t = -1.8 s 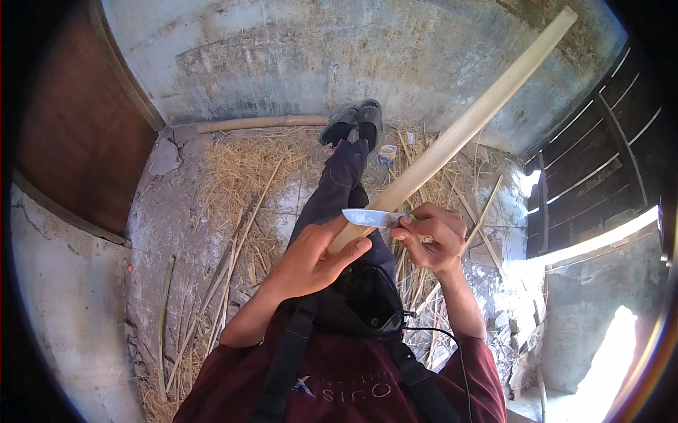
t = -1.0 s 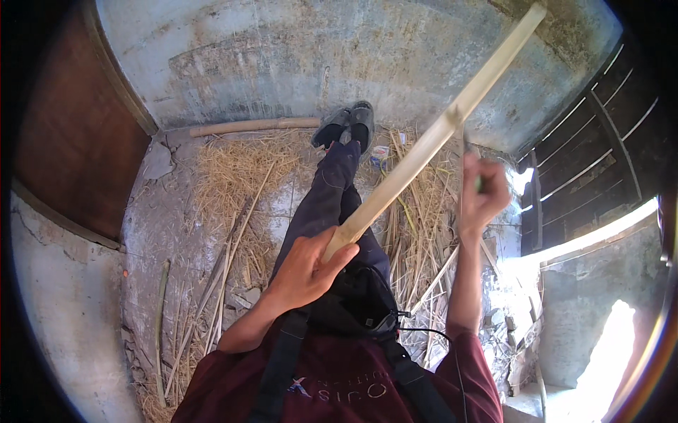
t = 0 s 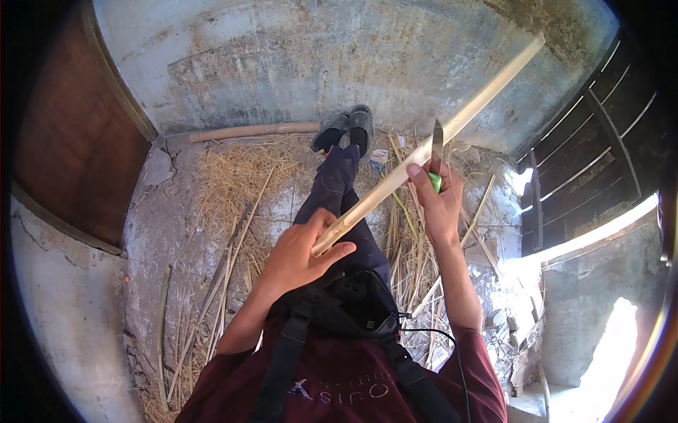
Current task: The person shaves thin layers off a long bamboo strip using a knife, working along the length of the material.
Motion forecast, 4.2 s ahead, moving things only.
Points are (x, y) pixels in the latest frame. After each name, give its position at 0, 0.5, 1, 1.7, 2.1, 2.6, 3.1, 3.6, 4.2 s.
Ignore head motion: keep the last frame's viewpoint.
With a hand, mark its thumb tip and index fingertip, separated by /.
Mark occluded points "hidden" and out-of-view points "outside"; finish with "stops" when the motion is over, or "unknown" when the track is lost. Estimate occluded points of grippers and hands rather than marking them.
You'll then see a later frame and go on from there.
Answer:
long bamboo strip: (418, 159) (416, 133) (415, 137) (414, 163) (427, 159) (414, 174) (404, 179) (402, 189) (389, 202)
green-handled knife: (435, 161) (410, 179) (377, 208) (434, 162) (421, 178) (485, 131) (449, 159) (491, 141) (530, 133)
left hand: (352, 243)/(332, 228) (361, 208)/(356, 219) (378, 229)/(372, 221) (369, 242)/(351, 239) (363, 247)/(353, 238) (347, 257)/(337, 250) (342, 251)/(328, 248) (328, 263)/(323, 259) (310, 268)/(303, 267)
right hand: (410, 168)/(408, 169) (402, 191)/(408, 175) (378, 222)/(396, 215) (433, 173)/(444, 178) (421, 186)/(437, 189) (478, 144)/(483, 154) (452, 164)/(461, 167) (491, 148)/(497, 157) (528, 140)/(527, 149)

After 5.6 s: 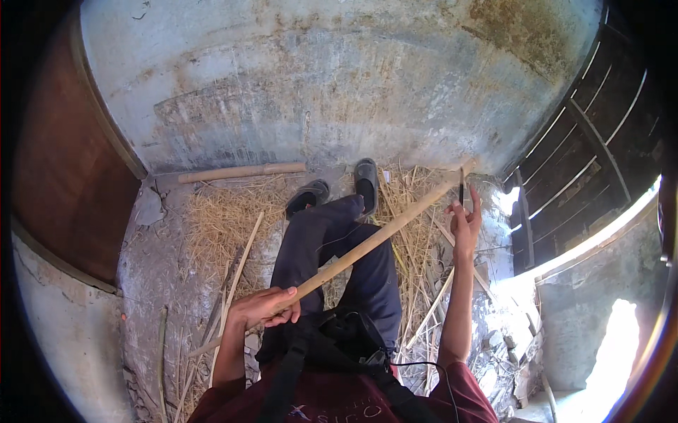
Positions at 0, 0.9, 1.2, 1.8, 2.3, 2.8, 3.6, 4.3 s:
long bamboo strip: (366, 246) (360, 207) (383, 203) (403, 199) (404, 195) (413, 195) (416, 196) (420, 200)
green-handled knife: (462, 195) (471, 207) (444, 203) (471, 168) (423, 206) (389, 219) (382, 232) (379, 237)
left hand: (295, 287)/(292, 320) (324, 254)/(313, 263) (353, 247)/(333, 249) (353, 238)/(339, 235) (354, 227)/(351, 234) (348, 235)/(348, 239) (361, 247)/(349, 243) (364, 254)/(349, 245)
right hand: (456, 203)/(470, 188) (457, 212)/(469, 192) (426, 208)/(431, 189) (448, 169)/(450, 162) (421, 215)/(432, 208) (386, 231)/(398, 223) (380, 241)/(395, 235) (378, 242)/(396, 238)

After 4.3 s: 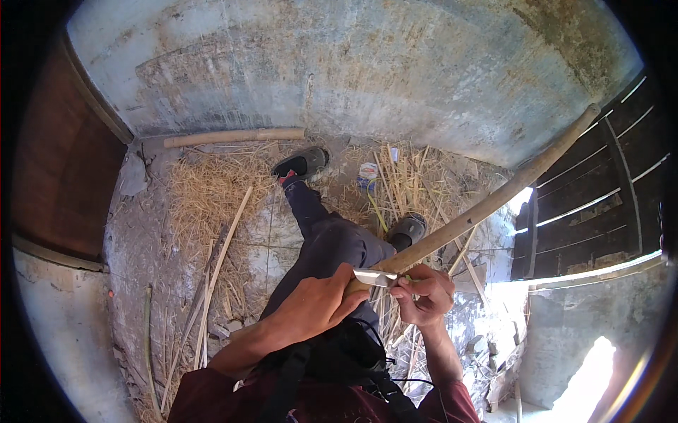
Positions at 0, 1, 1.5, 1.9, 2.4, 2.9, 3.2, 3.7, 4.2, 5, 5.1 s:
long bamboo strip: (445, 235) (430, 216) (437, 219) (436, 218) (435, 214) (432, 212) (428, 213) (434, 214) (439, 217) stops
green-handled knife: (386, 280) (450, 229) (382, 271) (375, 271) (379, 265) (419, 237) (446, 218) (390, 254) (367, 269) stops
left hand: (364, 296)/(346, 279) (345, 293)/(330, 282) (352, 289)/(339, 285) (354, 290)/(335, 284) (355, 285)/(334, 281) (346, 284)/(328, 280) (338, 290)/(324, 287) (336, 287)/(330, 296) (340, 290)/(334, 297) (344, 284)/(344, 284) (344, 283)/(346, 282)
right hand: (384, 287)/(406, 284) (446, 238)/(454, 245) (382, 282)/(398, 276) (376, 280)/(393, 279) (380, 272)/(393, 272) (421, 247)/(431, 252) (443, 228)/(451, 235) (392, 265)/(404, 258) (369, 283)/(378, 273) (370, 278)/(381, 275) (371, 277)/(382, 275)

